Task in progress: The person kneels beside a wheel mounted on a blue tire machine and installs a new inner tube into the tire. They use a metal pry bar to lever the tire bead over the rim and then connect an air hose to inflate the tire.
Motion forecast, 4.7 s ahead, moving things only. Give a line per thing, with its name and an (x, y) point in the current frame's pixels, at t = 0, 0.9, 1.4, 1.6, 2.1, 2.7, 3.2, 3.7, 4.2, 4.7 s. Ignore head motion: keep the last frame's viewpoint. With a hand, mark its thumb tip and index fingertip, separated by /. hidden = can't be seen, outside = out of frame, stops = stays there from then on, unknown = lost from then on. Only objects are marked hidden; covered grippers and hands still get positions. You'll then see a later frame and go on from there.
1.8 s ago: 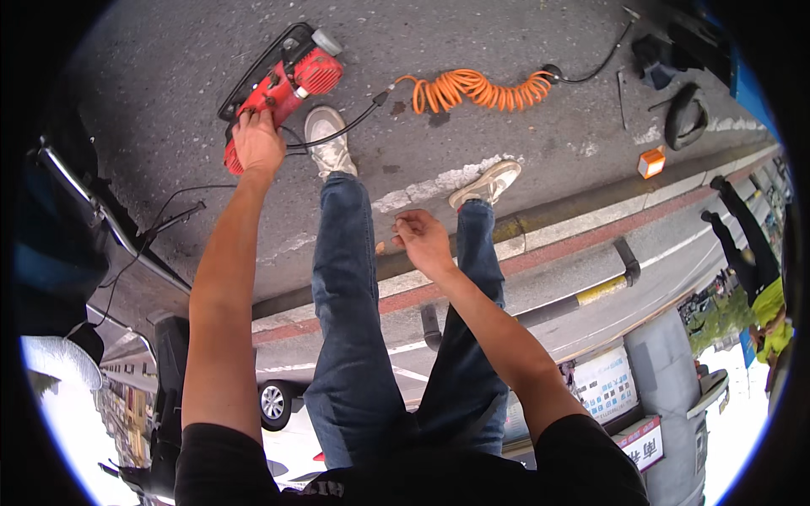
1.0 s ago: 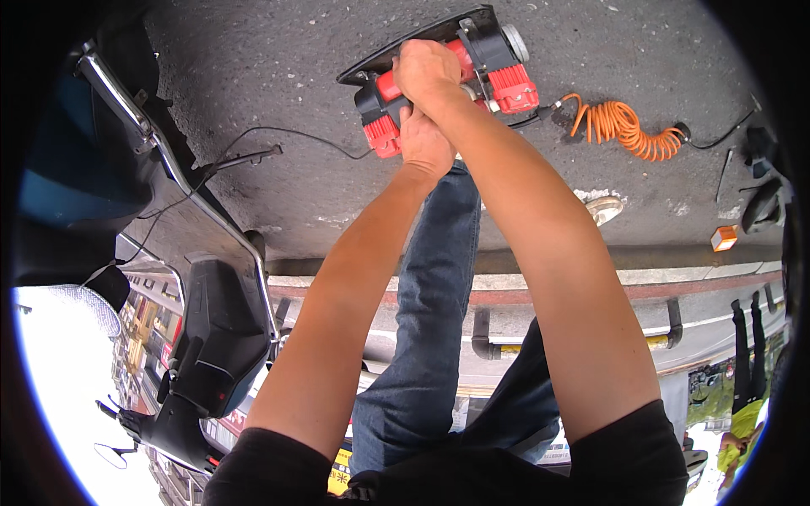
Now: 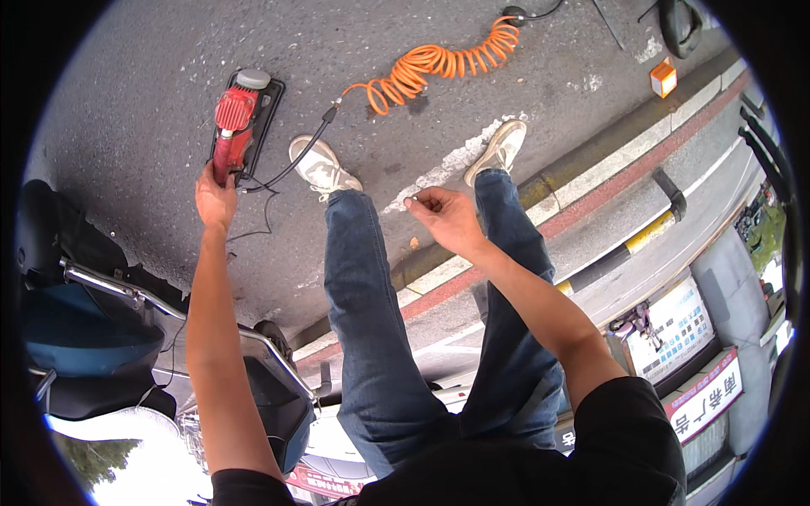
small metal valve tool: (411, 201) (717, 145) (709, 52) (687, 9) hidden hidden hidden hidden hidden hidden
left hand: (230, 175)/(214, 160) (683, 139)/(669, 136) (715, 83)/(706, 81) (700, 35)/(691, 34) unknown
right hand: (406, 203)/(412, 205) (717, 150)/(717, 139) (711, 53)/(706, 46) (689, 9)/(684, 5) unknown

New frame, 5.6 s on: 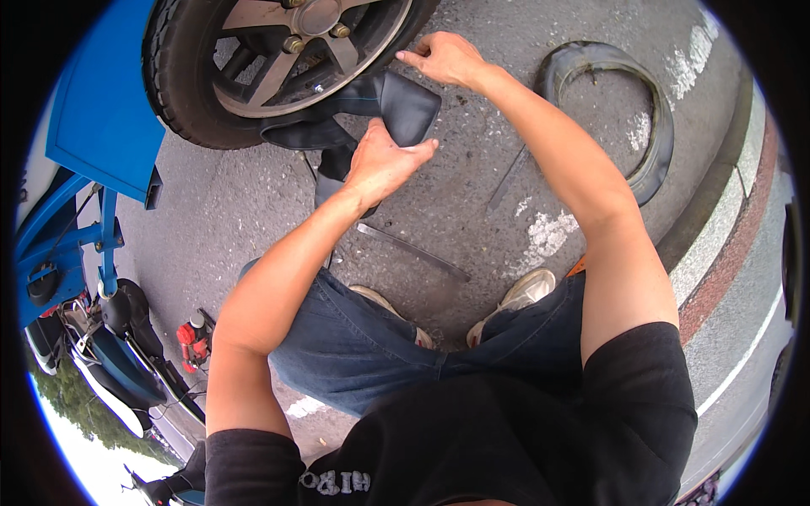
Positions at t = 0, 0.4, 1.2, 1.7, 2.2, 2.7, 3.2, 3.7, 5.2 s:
flat black new inner tube: (373, 114) (363, 107) (324, 126) (381, 117) (340, 132) (334, 136) (336, 101) (333, 75) (308, 75)
five-spoke wheel with black tire: (297, 38) (293, 40) (251, 87) (298, 41) (298, 41) (298, 41) (298, 41) (319, 24) (322, 17)
left hand: (431, 146)/(392, 131) (383, 135)/(340, 86) (357, 37)/(338, 31) (464, 29)/(426, 47) (250, 192)/(243, 180) (274, 138)/(265, 136) (270, 151)/(263, 138) (297, 142)/(268, 145) (269, 164)/(259, 143)
right hand: (395, 64)/(413, 61) (406, 29)/(405, 17) (392, 90)/(388, 68) (345, 104)/(335, 72) (319, 146)/(306, 108) (307, 144)/(305, 112) (310, 148)/(306, 120) (309, 131)/(311, 117) (339, 135)/(307, 119)

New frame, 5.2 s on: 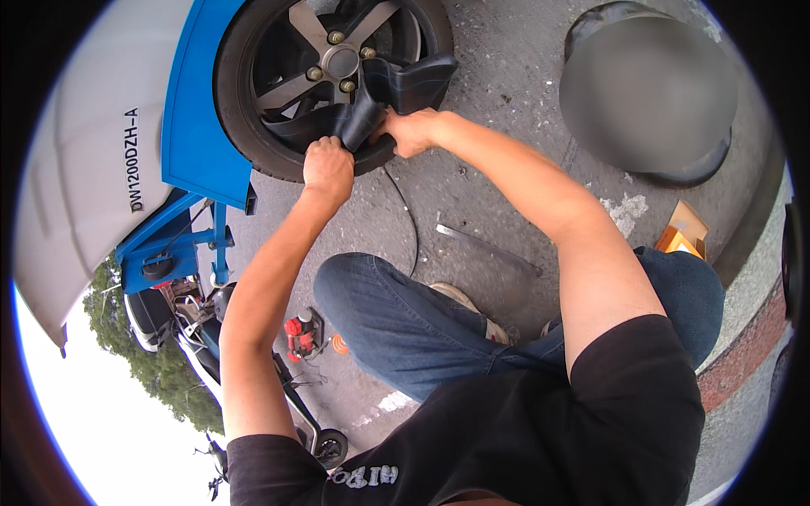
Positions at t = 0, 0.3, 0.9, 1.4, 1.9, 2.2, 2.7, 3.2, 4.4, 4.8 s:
flat black new inner tube: (367, 104) (361, 104) (355, 108) (361, 122) (367, 126) (353, 125) (343, 119) (347, 74) (330, 82) (332, 86)
five-spoke wheel with black tire: (337, 67) (338, 67) (339, 79) (331, 88) (333, 78) (334, 69) (327, 74) (316, 86) (329, 67) (332, 73)
left hand: (346, 179)/(335, 163) (345, 181)/(333, 166) (342, 179)/(334, 156) (349, 170)/(338, 152) (363, 169)/(344, 155) (336, 176)/(314, 163) (292, 145)/(282, 147) (300, 93)/(292, 100) (388, 146)/(377, 134) (407, 151)/(391, 139)
right hand: (399, 149)/(372, 140) (394, 155)/(378, 144) (412, 142)/(398, 130) (382, 124)/(382, 110) (381, 140)/(375, 130) (358, 154)/(367, 145) (327, 176)/(328, 151) (313, 141)/(318, 128) (391, 93)/(390, 91) (408, 102)/(407, 101)

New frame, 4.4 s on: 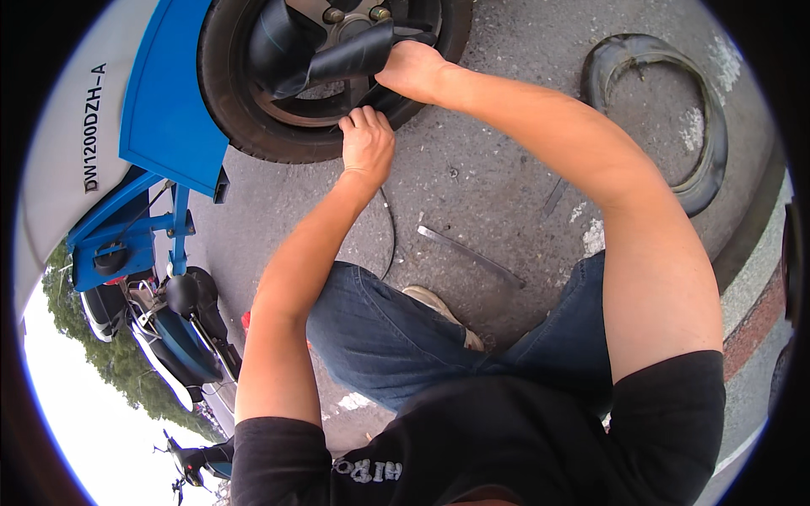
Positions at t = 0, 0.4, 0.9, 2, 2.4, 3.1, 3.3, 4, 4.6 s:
flat black new inner tube: (329, 57) (329, 62) (346, 63) (381, 65) (390, 67) (360, 55) (361, 27) (365, 70) (426, 68)
five-spoke wheel with black tire: (339, 38) (345, 44) (353, 46) (360, 48) (376, 36) (351, 40) (348, 37) (345, 44) (357, 43)
left hand: (379, 137)/(368, 122) (400, 145)/(386, 130) (403, 140)/(388, 128) (382, 141)/(383, 130) (395, 154)/(376, 151) (301, 127)/(285, 148) (288, 117)/(269, 138) (289, 115)/(268, 133) (428, 108)/(416, 63)
right hand: (396, 80)/(394, 77) (411, 92)/(409, 91) (426, 103)/(392, 109) (425, 100)/(419, 85) (425, 78)/(408, 65) (357, 137)/(350, 125) (365, 90)/(362, 81) (376, 13)/outside (480, 45)/(478, 7)

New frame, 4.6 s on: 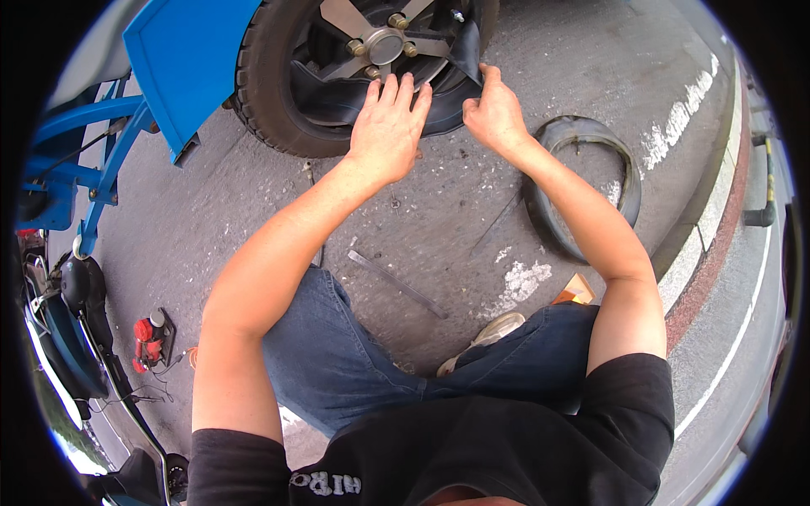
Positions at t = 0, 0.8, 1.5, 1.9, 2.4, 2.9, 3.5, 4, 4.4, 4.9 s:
flat black new inner tube: (424, 101) (385, 123) (373, 112) (353, 106) (343, 108) (345, 110) (353, 111) (332, 75) (305, 75) (299, 77)
left hand: (412, 137)/(423, 95) (427, 228)/(426, 217) (417, 149)/(415, 122) (421, 161)/(403, 145) (422, 161)/(403, 138) (425, 163)/(407, 150) (420, 157)/(405, 131) (378, 131)/(376, 118) (366, 133)/(362, 132) (366, 172)/(341, 149)
right hand: (476, 99)/(486, 67) (475, 113)/(476, 95) (449, 127)/(448, 120) (426, 106)/(417, 113) (408, 113)/(420, 103) (402, 134)/(407, 126) (441, 121)/(431, 112) (434, 129)/(425, 117) (400, 145)/(391, 132) (397, 142)/(390, 127)

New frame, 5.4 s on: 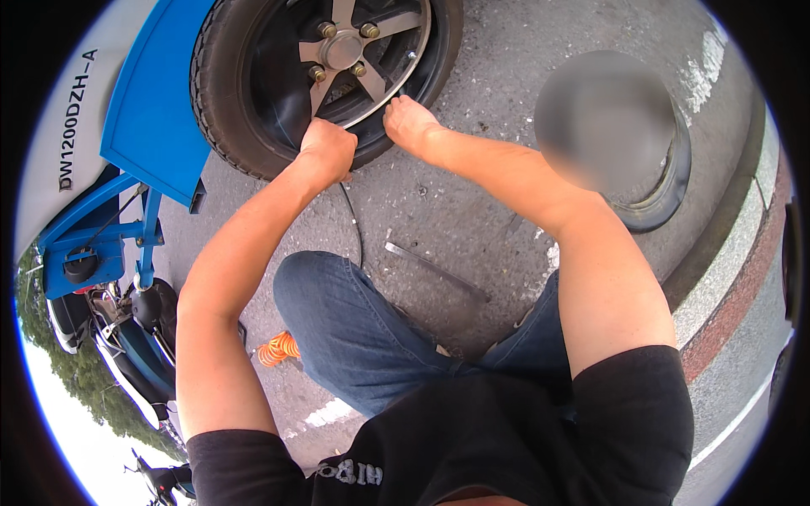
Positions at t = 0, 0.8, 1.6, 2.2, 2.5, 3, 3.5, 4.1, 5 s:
flat black new inner tube: (285, 95) (291, 93) (320, 109) (375, 100) (379, 105) (380, 107) (385, 116) (385, 120) (346, 125)
left hand: (346, 182)/(333, 157) (345, 173)/(332, 165) (403, 118)/(394, 112) (346, 125)/(352, 91) (347, 109)/(353, 100) (369, 136)/(355, 116) (357, 162)/(350, 137) (357, 151)/(358, 143) (399, 134)/(393, 106)
right hand: (404, 130)/(401, 121) (414, 127)/(402, 116) (418, 100)/(413, 94) (426, 100)/(413, 77) (414, 98)/(415, 76) (408, 97)/(422, 84) (435, 119)/(411, 94) (420, 124)/(396, 108) (416, 110)/(399, 90)

